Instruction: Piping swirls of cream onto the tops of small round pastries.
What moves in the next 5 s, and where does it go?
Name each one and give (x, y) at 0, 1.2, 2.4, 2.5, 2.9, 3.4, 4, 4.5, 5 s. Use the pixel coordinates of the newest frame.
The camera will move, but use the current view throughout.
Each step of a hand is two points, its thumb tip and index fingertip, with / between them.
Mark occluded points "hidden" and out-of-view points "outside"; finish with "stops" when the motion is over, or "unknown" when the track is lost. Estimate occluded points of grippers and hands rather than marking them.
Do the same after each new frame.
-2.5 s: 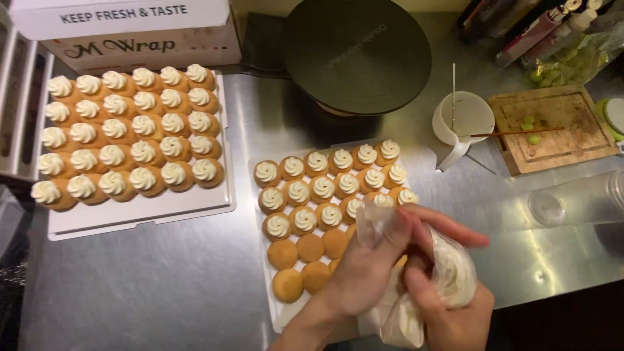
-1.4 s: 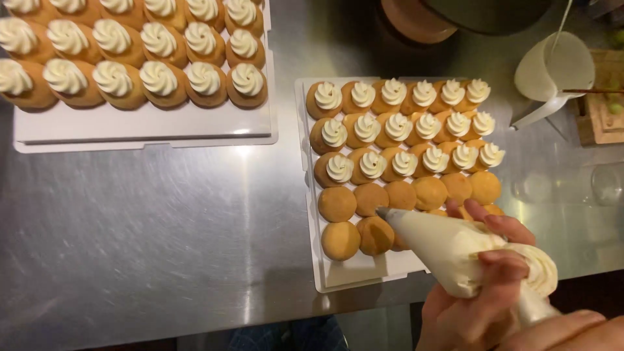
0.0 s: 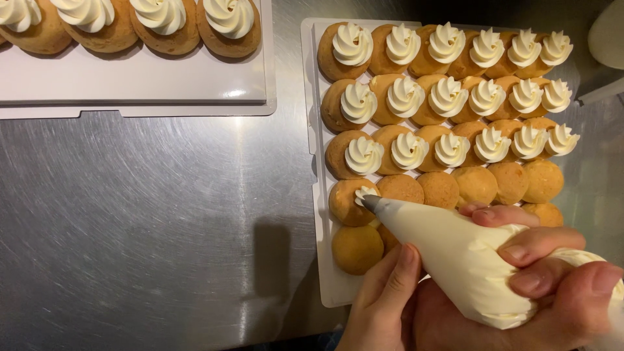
piping bag of cream with metal tip: (473, 258) (479, 267) (509, 255) (509, 255) (499, 263) (502, 266) (544, 259) (525, 258) (525, 261)
left hand: (405, 244)/(443, 228) (420, 253)/(461, 238) (457, 249)/(475, 216) (457, 249)/(474, 217) (447, 256)/(463, 225) (454, 259)/(472, 227) (474, 264)/(475, 219) (480, 255)/(481, 221) (474, 260)/(472, 223)
right hand: (598, 294)/(514, 294) (599, 300)/(524, 301) outside/(559, 281) outside/(557, 287) outside/(547, 296) outside/(553, 296) outside/(589, 283) outside/(581, 287) outside/(586, 288)

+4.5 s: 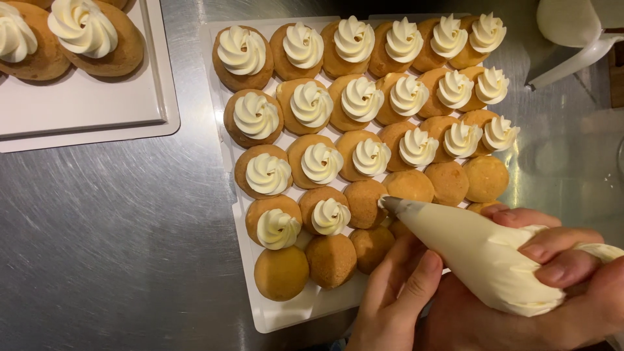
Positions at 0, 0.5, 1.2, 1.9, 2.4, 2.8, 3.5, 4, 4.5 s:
piping bag of cream with metal tip: (483, 253) (483, 257) (487, 264) (533, 257) (515, 245) (513, 247) (520, 258) (530, 239) (554, 239)
left hand: (433, 255)/(441, 216) (429, 260)/(433, 219) (443, 265)/(452, 227) (484, 268)/(481, 224) (472, 250)/(463, 208) (469, 255)/(464, 212) (476, 263)/(471, 221) (490, 246)/(480, 203) (509, 244)/(505, 209)
right hand: (606, 279)/(540, 280) (597, 285)/(544, 281) (614, 289)/(553, 282) outside/(564, 282) outside/(573, 274) outside/(573, 275) outside/(575, 293) outside/(590, 267) outside/(610, 251)

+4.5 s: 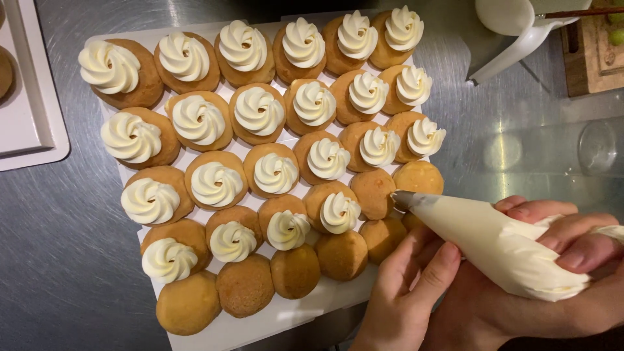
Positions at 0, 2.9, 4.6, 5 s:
piping bag of cream with metal tip: (497, 244) (540, 236) (521, 299) outside
left hand: (451, 251)/(455, 211) (498, 245)/(493, 210) outside/(430, 301) outside/(300, 298)
right hand: (597, 264)/(552, 256) outside/(585, 350) outside outside

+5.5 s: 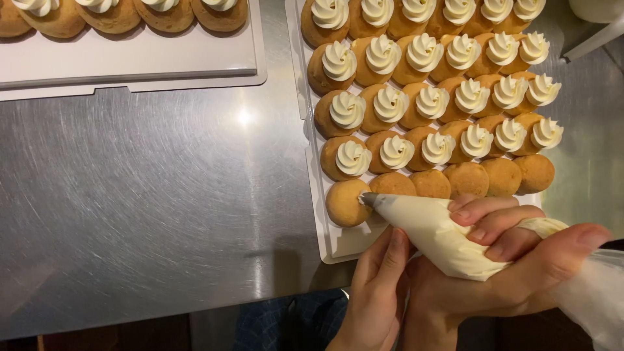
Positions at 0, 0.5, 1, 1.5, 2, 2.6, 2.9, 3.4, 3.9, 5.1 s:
piping bag of cream with metal tip: (453, 237) (442, 250) (447, 255) (452, 242) (493, 254) (480, 246) (476, 248) (477, 254) (501, 246) (491, 251)
left hand: (396, 230)/(429, 217) (389, 244)/(421, 223) (393, 249)/(423, 230) (398, 239)/(425, 218) (444, 247)/(471, 227) (434, 238)/(463, 220) (425, 241)/(453, 223) (430, 245)/(460, 229) (454, 243)/(464, 208) (450, 243)/(472, 224)
right hand: (597, 256)/(499, 272) (609, 287)/(494, 284) outside/(494, 289) (622, 278)/(493, 270) (621, 285)/(547, 279) (609, 285)/(539, 274) (616, 292)/(531, 282) (623, 294)/(529, 294) outside/(558, 266) outside/(549, 287)

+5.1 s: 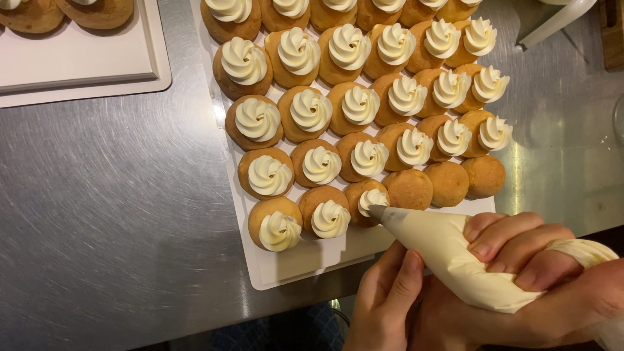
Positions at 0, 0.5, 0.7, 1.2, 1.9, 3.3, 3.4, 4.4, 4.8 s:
piping bag of cream with metal tip: (458, 256) (461, 261) (467, 256) (519, 264) (489, 256) (528, 267) (534, 259) (514, 259) (518, 264)
left hand: (413, 253)/(439, 226) (417, 258)/(444, 234) (421, 253)/(448, 231) (466, 269)/(476, 231) (450, 255)/(458, 221) (486, 263)/(484, 226) (487, 258)/(491, 227) (472, 252)/(481, 224) (480, 256)/(490, 231)
right hand: outside/(518, 293) (615, 308)/(520, 304) (608, 303)/(525, 293) outside/(599, 301) outside/(566, 280) outside/(619, 305) outside/(611, 294) outside/(584, 286) outside/(588, 290)

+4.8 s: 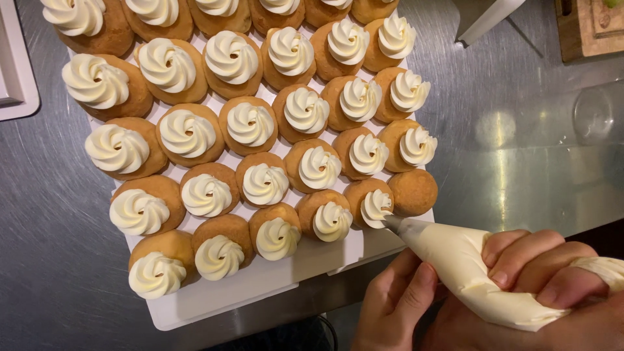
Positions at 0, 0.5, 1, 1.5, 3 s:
piping bag of cream with metal tip: (473, 271) (489, 261) (500, 262) (497, 259) (562, 308)
left hand: (429, 266)/(447, 235) (444, 262)/(453, 222) (465, 261)/(472, 233) (462, 261)/(470, 227) (442, 312)/(443, 266)
right hand: (599, 298)/(545, 297) outside/(580, 296) (615, 290)/(586, 280) (600, 295)/(590, 281) outside

